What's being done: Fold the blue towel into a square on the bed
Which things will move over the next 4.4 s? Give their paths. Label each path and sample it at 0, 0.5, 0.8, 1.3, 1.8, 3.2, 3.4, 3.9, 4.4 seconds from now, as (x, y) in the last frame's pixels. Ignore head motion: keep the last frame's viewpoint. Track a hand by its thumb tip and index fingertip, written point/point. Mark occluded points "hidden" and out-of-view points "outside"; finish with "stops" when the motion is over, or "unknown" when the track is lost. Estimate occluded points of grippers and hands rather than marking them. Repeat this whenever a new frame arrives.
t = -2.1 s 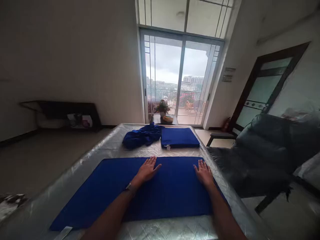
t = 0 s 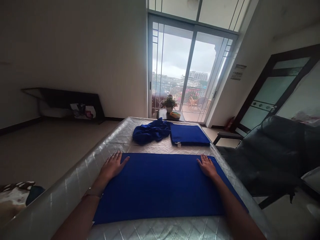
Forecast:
left hand: (128, 158)/(120, 152) (127, 159)/(120, 152) (136, 155)/(127, 149) (171, 165)/(165, 156) (131, 160)/(125, 153) (126, 158)/(119, 152) (126, 158)/(119, 152) (123, 157)/(118, 151) (170, 168)/(168, 157)
right hand: (197, 160)/(201, 155) (206, 160)/(210, 155) (205, 159)/(210, 155) (205, 159)/(210, 155) (206, 160)/(210, 155) (183, 160)/(186, 154) (197, 161)/(200, 155) (205, 160)/(209, 155) (205, 160)/(209, 155)

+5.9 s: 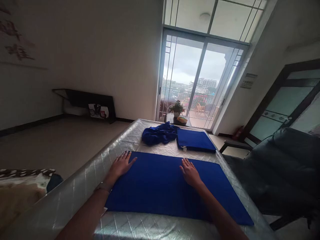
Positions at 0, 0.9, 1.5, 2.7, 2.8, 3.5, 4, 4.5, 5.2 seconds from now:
right hand: (180, 166)/(182, 159) (207, 167)/(212, 162) (209, 166)/(214, 163) (210, 167)/(215, 163) (209, 167)/(212, 162) (182, 164)/(185, 158) (210, 167)/(215, 163) stops

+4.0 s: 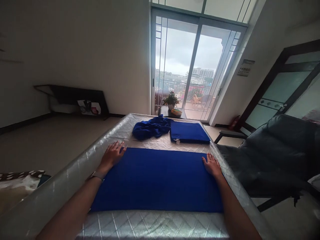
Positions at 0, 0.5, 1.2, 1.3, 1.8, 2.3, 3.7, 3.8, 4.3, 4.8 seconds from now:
left hand: (125, 149)/(123, 143) (166, 163)/(162, 153) (129, 166)/(123, 156) (120, 165)/(114, 157) (121, 166)/(114, 157) (120, 165)/(114, 156) (153, 184)/(151, 169) (141, 183)/(139, 169) (104, 187)/(113, 180) (112, 183)/(111, 170)
right hand: (204, 159)/(208, 154) (203, 158)/(208, 154) (203, 158)/(208, 153) (204, 158)/(208, 154) (181, 160)/(184, 154) (179, 169)/(185, 161) (170, 180)/(176, 169) (178, 181)/(184, 170) (214, 187)/(219, 177) (204, 188)/(206, 177)

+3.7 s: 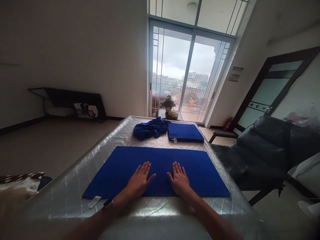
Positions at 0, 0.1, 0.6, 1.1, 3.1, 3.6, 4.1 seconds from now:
left hand: (154, 176)/(151, 165) (144, 175)/(141, 165) (111, 180)/(117, 174) (118, 176)/(116, 166) unknown
right hand: (169, 172)/(174, 164) (176, 173)/(181, 165) (207, 178)/(212, 170) (198, 178)/(200, 170) (206, 153)/(205, 153) stops

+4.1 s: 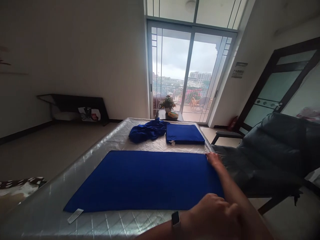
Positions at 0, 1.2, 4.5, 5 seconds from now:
blue towel with white tag: (157, 179) (155, 179) (148, 183) (144, 169)
left hand: (240, 230)/(233, 223) (233, 210)/(230, 211) (57, 163)/(78, 153) (21, 158)/(55, 139)
right hand: (207, 156)/(205, 156) (207, 155)/(206, 156) (184, 138)/(182, 133) (212, 145)/(212, 136)

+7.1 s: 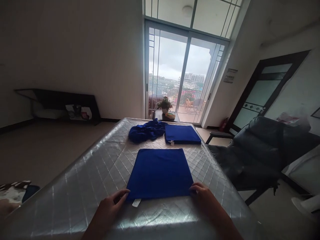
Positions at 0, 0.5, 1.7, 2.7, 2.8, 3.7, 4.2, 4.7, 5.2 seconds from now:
blue towel with white tag: (161, 172) (161, 167) (161, 159) (158, 171) stops
left hand: (129, 193)/(132, 193) (126, 180)/(130, 179) (129, 126)/(128, 127) (122, 190)/(125, 192) (120, 192)/(124, 193) (120, 195)/(124, 193) (183, 188)/(182, 176) (145, 186)/(140, 173) (137, 195)/(131, 179)
right hand: (192, 191)/(188, 191) (197, 187)/(191, 185) (201, 135)/(200, 135) (192, 194)/(184, 192) (193, 194)/(184, 193) (176, 181)/(180, 171) (178, 182)/(179, 172) (177, 181)/(180, 171) (176, 184)/(179, 174)

